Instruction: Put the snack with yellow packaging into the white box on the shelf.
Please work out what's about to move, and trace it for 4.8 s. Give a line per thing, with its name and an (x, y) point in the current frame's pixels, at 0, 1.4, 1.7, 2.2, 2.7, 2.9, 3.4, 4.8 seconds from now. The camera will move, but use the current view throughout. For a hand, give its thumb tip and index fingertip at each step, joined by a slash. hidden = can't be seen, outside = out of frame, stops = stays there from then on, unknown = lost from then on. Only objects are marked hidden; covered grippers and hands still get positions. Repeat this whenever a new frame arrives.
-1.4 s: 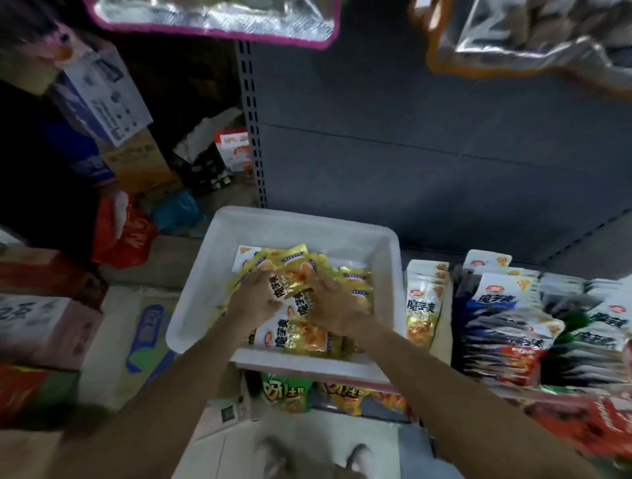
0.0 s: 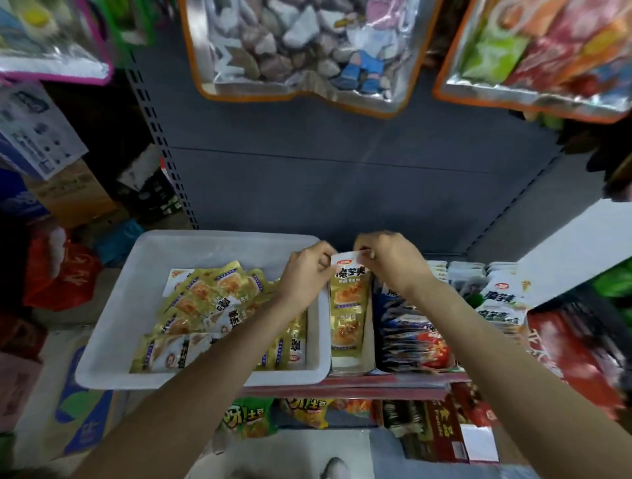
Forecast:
yellow snack packet: hidden (239, 319) (239, 301) (281, 269) (342, 269) (349, 269) (359, 276) hidden
left hand: (338, 265)/(334, 260) (221, 344)/(206, 301) (222, 314)/(209, 288) (262, 263)/(263, 262) (325, 261)/(325, 265) (331, 265)/(330, 265) (328, 308)/(314, 271) (228, 341)/(212, 303)
right hand: (362, 251)/(357, 250) (262, 317)/(249, 292) (259, 298)/(254, 285) (282, 268)/(288, 238) (352, 249)/(352, 236) (358, 248)/(358, 234) (363, 251)/(362, 244) (266, 312)/(259, 289)

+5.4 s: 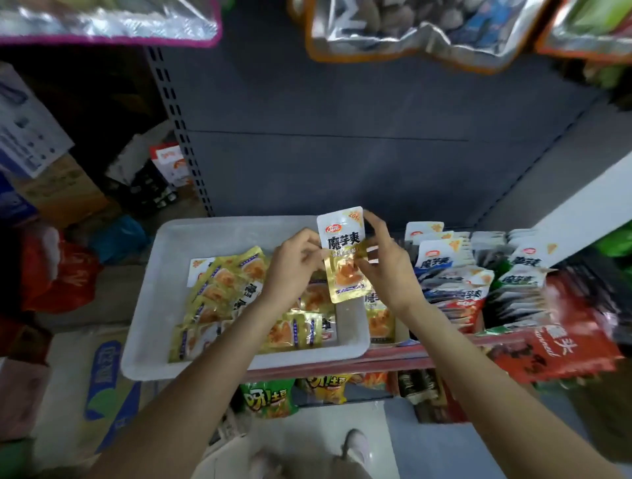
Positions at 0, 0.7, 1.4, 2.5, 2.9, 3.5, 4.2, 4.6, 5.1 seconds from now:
yellow snack packet: (345, 254) (384, 287) (389, 287) hidden hidden hidden hidden hidden hidden
yellow snack packet: hidden hidden hidden (264, 300) (261, 296) (369, 243) (376, 258) hidden hidden
left hand: (327, 249)/(323, 250) (373, 248)/(370, 245) (369, 259)/(369, 256) (249, 332)/(235, 292) (243, 296)/(230, 280) (344, 227)/(335, 217) (360, 260)/(363, 257) (287, 289)/(274, 272) (257, 328)/(239, 301)
right hand: (358, 259)/(362, 212) (414, 253)/(406, 246) (407, 252)/(397, 251) (279, 337)/(271, 300) (287, 297)/(284, 285) (379, 235)/(358, 193) (389, 249)/(381, 246) (311, 285)/(300, 266) (289, 329)/(275, 293)

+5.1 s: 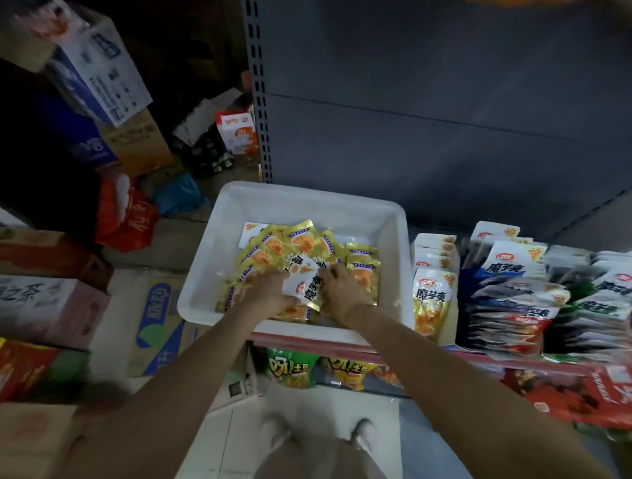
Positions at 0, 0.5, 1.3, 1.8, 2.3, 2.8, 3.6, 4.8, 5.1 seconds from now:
yellow snack packet: (314, 288) (345, 257) (444, 273) (444, 253) hidden hidden hidden hidden hidden
yellow snack packet: hidden hidden hidden hidden (314, 287) (328, 268) (444, 277) hidden hidden
left hand: (300, 298)/(286, 269) (334, 257)/(327, 239) (430, 257)/(422, 256) (406, 251)/(407, 239) (308, 298)/(294, 264) (310, 266)/(296, 241) (424, 243)/(431, 232) (301, 296)/(294, 250) (303, 292)/(295, 249)
right hand: (330, 306)/(322, 268) (349, 254)/(358, 239) (473, 248)/(466, 236) (442, 251)/(432, 237) (331, 302)/(326, 283) (348, 278)/(347, 275) (468, 239)/(460, 234) (341, 296)/(336, 254) (333, 284)/(328, 254)

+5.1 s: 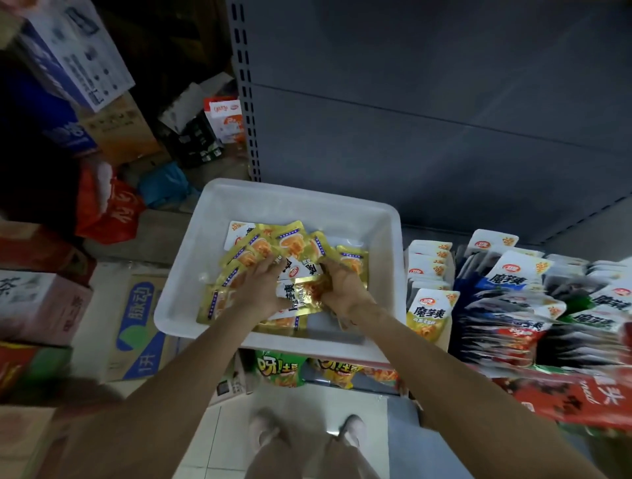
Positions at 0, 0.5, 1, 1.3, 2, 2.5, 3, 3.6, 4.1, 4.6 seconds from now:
yellow snack packet: (312, 271) (330, 260) (406, 244) (456, 249) (451, 252) (439, 270) (434, 267) (434, 267) hidden hidden
yellow snack packet: hidden hidden hidden hidden hidden hidden (311, 277) (336, 253) (437, 238) (438, 256)
left hand: (292, 299)/(284, 253) (313, 259)/(310, 256) (398, 220)/(393, 212) (455, 225)/(450, 217) (426, 303)/(421, 277) (406, 283)/(410, 265) (295, 299)/(288, 261) (310, 244)/(306, 247) (431, 219)/(427, 219) (437, 236)/(441, 230)
right hand: (324, 291)/(319, 259) (350, 255)/(344, 253) (412, 237)/(424, 235) (470, 231)/(473, 213) (480, 234)/(463, 214) (442, 247)/(424, 237) (329, 289)/(327, 261) (373, 265)/(370, 270) (459, 228)/(454, 213) (466, 238)/(461, 235)

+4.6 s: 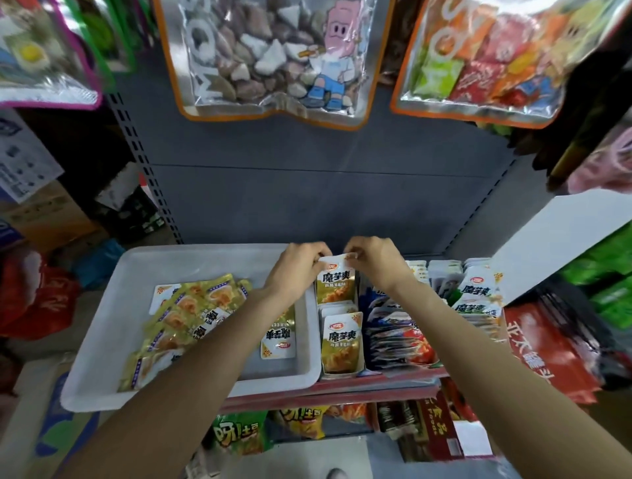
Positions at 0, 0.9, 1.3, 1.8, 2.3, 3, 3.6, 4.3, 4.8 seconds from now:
yellow snack packet: (278, 331) (278, 331) (271, 316) (262, 302) (292, 270) (340, 262) (337, 276) hidden hidden
left hand: (326, 263)/(329, 257) (230, 327)/(225, 300) (222, 345)/(214, 307) (239, 340)/(244, 292) (291, 273)/(286, 254) (328, 257)/(325, 248) (321, 272)/(328, 270) (210, 336)/(197, 301) (208, 337)/(195, 305)
right hand: (350, 259)/(347, 258) (254, 314)/(257, 298) (257, 334)/(268, 301) (279, 298)/(270, 293) (308, 254)/(314, 259) (361, 239)/(358, 241) (353, 270)/(343, 266) (243, 329)/(243, 304) (247, 313)/(244, 305)

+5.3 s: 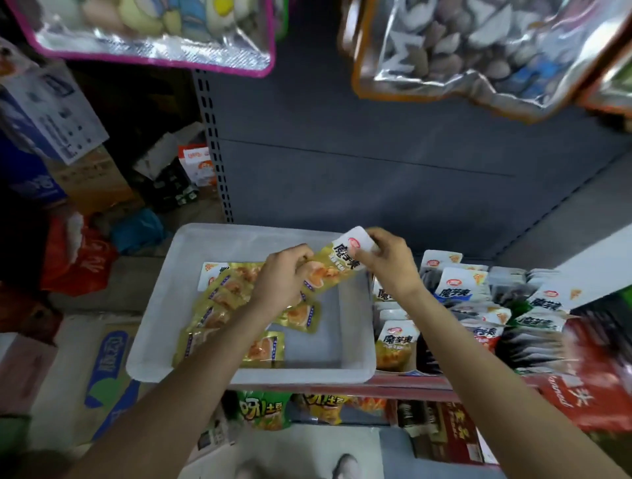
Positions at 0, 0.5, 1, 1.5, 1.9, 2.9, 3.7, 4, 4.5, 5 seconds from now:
yellow snack packet: (337, 260) (407, 253) (404, 281) (393, 272) hidden hidden hidden hidden hidden hidden
yellow snack packet: hidden hidden hidden hidden (284, 296) (338, 262) (400, 278) (395, 287) stops
left hand: (318, 260)/(312, 265) (390, 248)/(388, 245) (378, 260)/(385, 257) (362, 272)/(370, 265) (260, 302)/(252, 282) (316, 268)/(315, 267) (390, 271)/(390, 270) (378, 276)/(385, 277) (305, 287)/(306, 283) (237, 350)/(222, 298)
right hand: (348, 249)/(352, 242) (422, 238)/(442, 248) (417, 252)/(408, 248) (398, 260)/(390, 260) (292, 299)/(289, 279) (347, 247)/(357, 231) (415, 261)/(419, 264) (416, 265)/(407, 265) (333, 280)/(323, 277) (257, 319)/(259, 317)

